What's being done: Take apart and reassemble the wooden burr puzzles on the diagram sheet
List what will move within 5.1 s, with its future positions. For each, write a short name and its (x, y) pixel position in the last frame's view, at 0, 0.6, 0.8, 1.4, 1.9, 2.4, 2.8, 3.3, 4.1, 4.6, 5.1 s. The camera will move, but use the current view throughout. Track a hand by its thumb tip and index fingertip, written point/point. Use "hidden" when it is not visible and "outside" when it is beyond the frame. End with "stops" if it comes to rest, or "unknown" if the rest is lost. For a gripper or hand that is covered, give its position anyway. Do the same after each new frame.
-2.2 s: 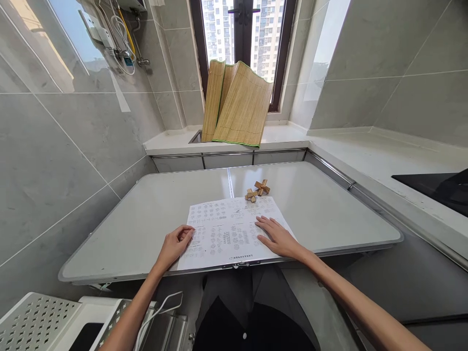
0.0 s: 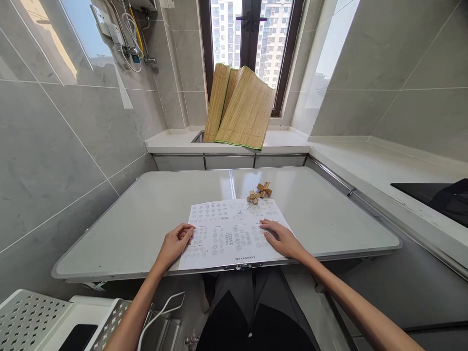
brown three-plank wooden burr puzzle: (264, 189) (264, 189) (262, 191) (255, 182) (234, 236) (229, 236) (229, 239) (227, 238) (225, 240) (229, 233) hidden
left hand: (195, 229)/(195, 231) (195, 231)/(196, 234) (195, 232)/(196, 235) (195, 232)/(195, 235) (233, 258)/(227, 218) (238, 256)/(235, 223) (238, 256)/(235, 226) (236, 254)/(231, 225) (232, 255)/(230, 223) (233, 243)/(236, 217) (226, 243)/(223, 214)
right hand: (266, 234)/(259, 228) (272, 204)/(267, 201) (268, 194)/(267, 191) (262, 185)/(262, 186) (248, 234)/(244, 236) (241, 237)/(237, 238) (241, 238)/(239, 239) (237, 237)/(236, 239) (238, 242)/(234, 245) (228, 241)/(227, 221) (247, 241)/(245, 221)

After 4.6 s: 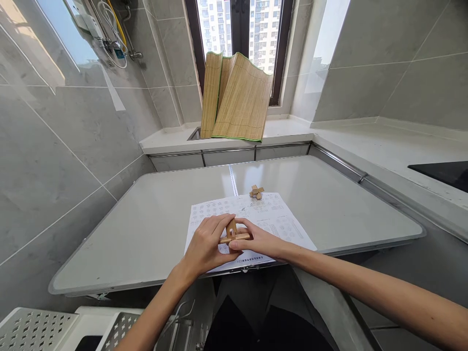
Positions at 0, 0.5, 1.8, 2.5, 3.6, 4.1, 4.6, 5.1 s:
flat wooden puzzle piece with oval slot: hidden (222, 234) (232, 235) (253, 225) (260, 227) (220, 208) (204, 203) (203, 202)
flat wooden puzzle piece with wide notch: hidden (221, 232) hidden (222, 213) hidden hidden hidden hidden
left hand: (237, 246)/(238, 217) (229, 245)/(223, 214) (224, 237)/(237, 232) (223, 219)/(223, 221) (269, 237)/(264, 218) (220, 215)/(220, 204) (208, 207)/(202, 197) (204, 205)/(200, 197)
right hand: (230, 245)/(228, 221) (253, 241)/(249, 219) (243, 234)/(242, 235) (263, 221)/(260, 224) (264, 217)/(260, 216) (263, 219)/(260, 216) (260, 217)/(258, 217) (264, 194)/(265, 190)

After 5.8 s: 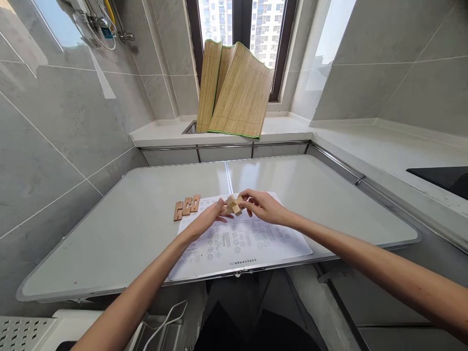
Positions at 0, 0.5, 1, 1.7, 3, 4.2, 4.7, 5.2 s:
pale chunky wooden burr puzzle: (233, 205) (238, 214) (248, 215) (242, 208) (246, 214) (243, 225) (178, 229) (175, 229)
left hand: (223, 200)/(236, 209) (242, 221)/(242, 202) (258, 232)/(252, 203) (249, 216)/(245, 199) (247, 222)/(241, 204) (250, 235)/(245, 213) (190, 230)/(177, 218) (185, 230)/(170, 221)
right hand: (240, 202)/(239, 203) (245, 222)/(241, 229) (249, 228)/(251, 221) (250, 205)/(240, 206) (252, 215)/(251, 220) (264, 222)/(266, 232) stops

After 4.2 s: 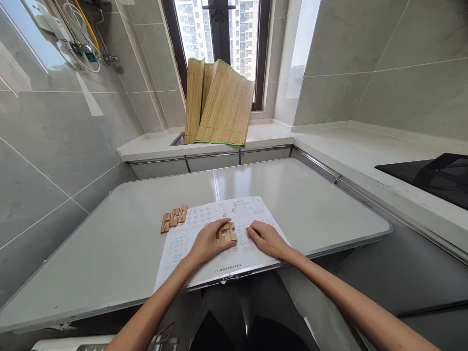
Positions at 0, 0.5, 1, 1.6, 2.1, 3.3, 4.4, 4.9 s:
pale chunky wooden burr puzzle: (227, 233) (165, 242) (162, 243) (167, 245) (167, 245) (165, 245) stops
left hand: (235, 243)/(231, 221) (176, 243)/(165, 231) (171, 243)/(157, 235) (157, 246)/(153, 260) (159, 247)/(157, 259) (175, 256)/(154, 266) (165, 247)/(156, 263) (182, 223)/(179, 216)

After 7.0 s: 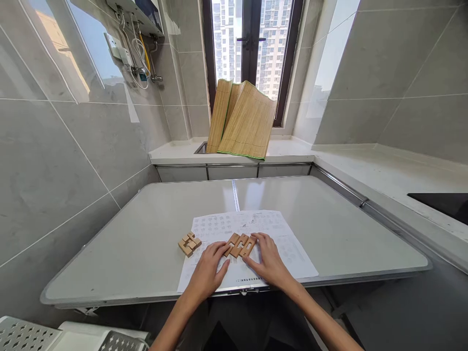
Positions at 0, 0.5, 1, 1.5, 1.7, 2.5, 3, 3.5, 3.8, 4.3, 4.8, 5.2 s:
flat wooden puzzle piece with oval slot: (248, 247) (248, 247) (248, 247) (247, 247) (247, 248) (247, 248) (247, 248) (247, 246) (249, 242) (250, 236) (259, 229) (254, 232)
flat wooden puzzle piece with wide notch: (231, 243) (230, 244) (227, 247) (225, 250) (223, 251) (220, 252) (222, 252) (220, 248) (221, 242) (240, 240) (251, 230) (247, 230)
left hand: (227, 260)/(231, 246) (228, 259)/(232, 246) (226, 259)/(229, 253) (224, 257)/(225, 255) (223, 256)/(223, 256) (222, 256)/(219, 251) (223, 255)/(218, 255) (219, 250)/(217, 258) (219, 245)/(219, 253) (238, 240)/(231, 251) (247, 230)/(236, 240) (246, 229)/(239, 242)
right hand: (248, 255)/(251, 235) (246, 256)/(250, 237) (246, 256)/(250, 239) (246, 256)/(250, 239) (246, 256)/(250, 239) (247, 257)/(250, 239) (247, 256)/(251, 239) (247, 255)/(251, 238) (248, 251)/(253, 235) (251, 250)/(254, 227) (260, 249)/(258, 220) (255, 250)/(250, 221)

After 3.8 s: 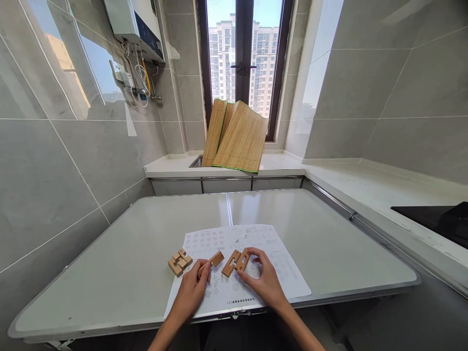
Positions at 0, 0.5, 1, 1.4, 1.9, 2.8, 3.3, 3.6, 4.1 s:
flat wooden puzzle piece with oval slot: (243, 260) (243, 254) (252, 248) (247, 250) (240, 255) (241, 250) (228, 229) (229, 217) (226, 218)
flat wooden puzzle piece with wide notch: (214, 260) (232, 259) (243, 250) (240, 250) (243, 252) (244, 247) (229, 227) (229, 220) (227, 221)
flat wooden puzzle piece with narrow notch: (231, 263) (231, 263) (231, 263) (231, 263) (231, 263) (231, 263) (231, 263) (231, 262) (246, 214)
left hand: (212, 264)/(213, 272) (231, 258)/(224, 271) (240, 247)/(229, 258) (239, 246)/(232, 260) (239, 248)/(232, 262) (240, 245)/(232, 260) (227, 228)/(229, 237) (229, 219)/(233, 223) (227, 221)/(231, 222)
right hand: (242, 270)/(247, 252) (244, 270)/(247, 244) (253, 269)/(251, 237) (249, 269)/(243, 238) (242, 275)/(236, 243) (243, 270)/(237, 240) (235, 262)/(237, 237) (228, 276)/(229, 248) (251, 213)/(251, 212)

